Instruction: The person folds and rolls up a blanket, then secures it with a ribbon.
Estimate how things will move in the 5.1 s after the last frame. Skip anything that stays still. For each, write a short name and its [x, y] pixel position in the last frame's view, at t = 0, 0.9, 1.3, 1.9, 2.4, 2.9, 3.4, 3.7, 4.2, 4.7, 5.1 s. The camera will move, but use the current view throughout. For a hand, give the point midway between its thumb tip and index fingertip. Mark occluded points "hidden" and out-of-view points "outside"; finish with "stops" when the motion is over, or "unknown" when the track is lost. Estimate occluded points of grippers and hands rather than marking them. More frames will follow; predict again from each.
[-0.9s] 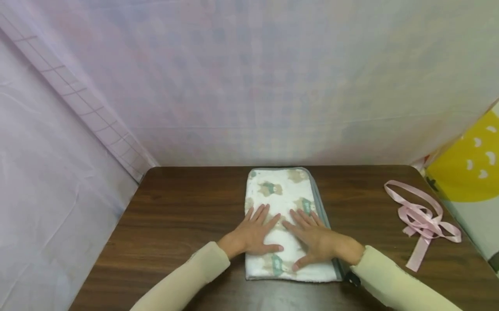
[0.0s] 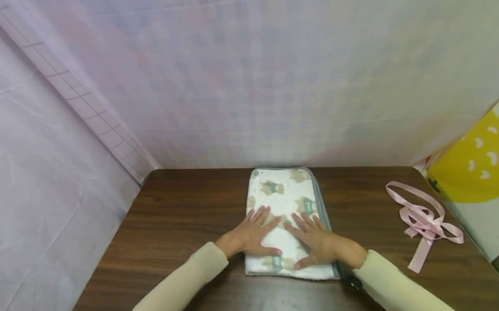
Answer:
right hand: [296, 241] [307, 270] [311, 265] [312, 252] [315, 254] [315, 247] [313, 246] [313, 240] [315, 223] stops

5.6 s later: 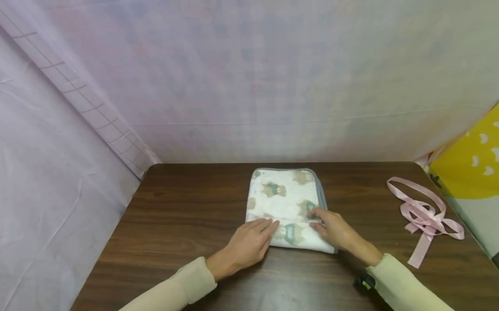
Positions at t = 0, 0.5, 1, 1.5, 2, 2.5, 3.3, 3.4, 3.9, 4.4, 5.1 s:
left hand: [282, 226] [286, 231] [284, 232] [283, 231] [283, 230] [282, 229] [280, 231] [280, 232] [280, 228] [273, 212] [264, 202]
right hand: [315, 218] [310, 225] [307, 236] [309, 231] [310, 231] [310, 227] [312, 232] [312, 233] [312, 230] [314, 220] [317, 210]

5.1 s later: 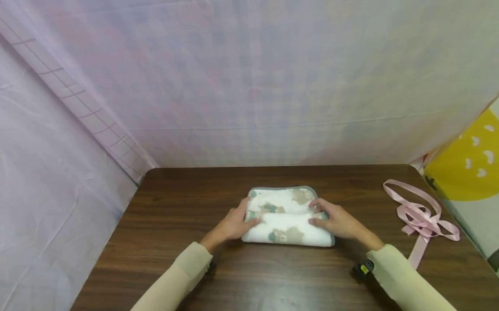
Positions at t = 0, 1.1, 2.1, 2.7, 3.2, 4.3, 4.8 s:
white bear-print blanket: [286, 218] [284, 216] [284, 213] [283, 211] [283, 215] [284, 228] [284, 223]
left hand: [262, 205] [270, 211] [277, 224] [273, 217] [272, 220] [263, 208] [260, 203]
right hand: [314, 212] [314, 215] [308, 226] [311, 220] [313, 225] [311, 214] [313, 206]

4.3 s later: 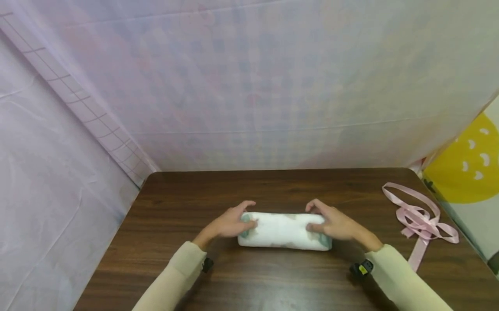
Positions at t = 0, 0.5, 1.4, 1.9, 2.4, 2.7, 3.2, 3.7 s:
white bear-print blanket: [285, 231] [284, 225] [285, 225] [283, 224] [283, 223] [282, 222] [281, 215] hidden
left hand: [264, 210] [260, 205] [278, 216] [282, 218] [282, 221] [278, 222] [274, 211] unknown
right hand: [311, 217] [313, 208] [313, 209] [312, 207] [300, 224] [303, 222] [303, 209] unknown

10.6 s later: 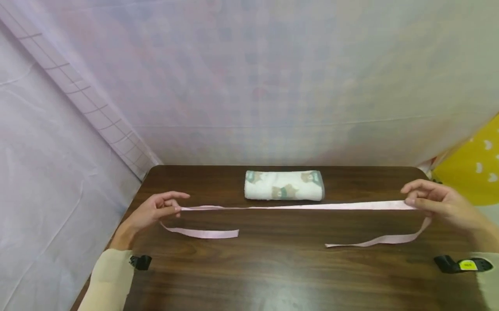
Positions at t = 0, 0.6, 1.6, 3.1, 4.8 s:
pink satin ribbon: [295, 207] [291, 212] [295, 207] [296, 220] [296, 226]
left hand: [194, 202] [187, 199] [172, 197] [167, 203] [199, 195]
right hand: [408, 197] [409, 211] [433, 201] [446, 223] [422, 208]

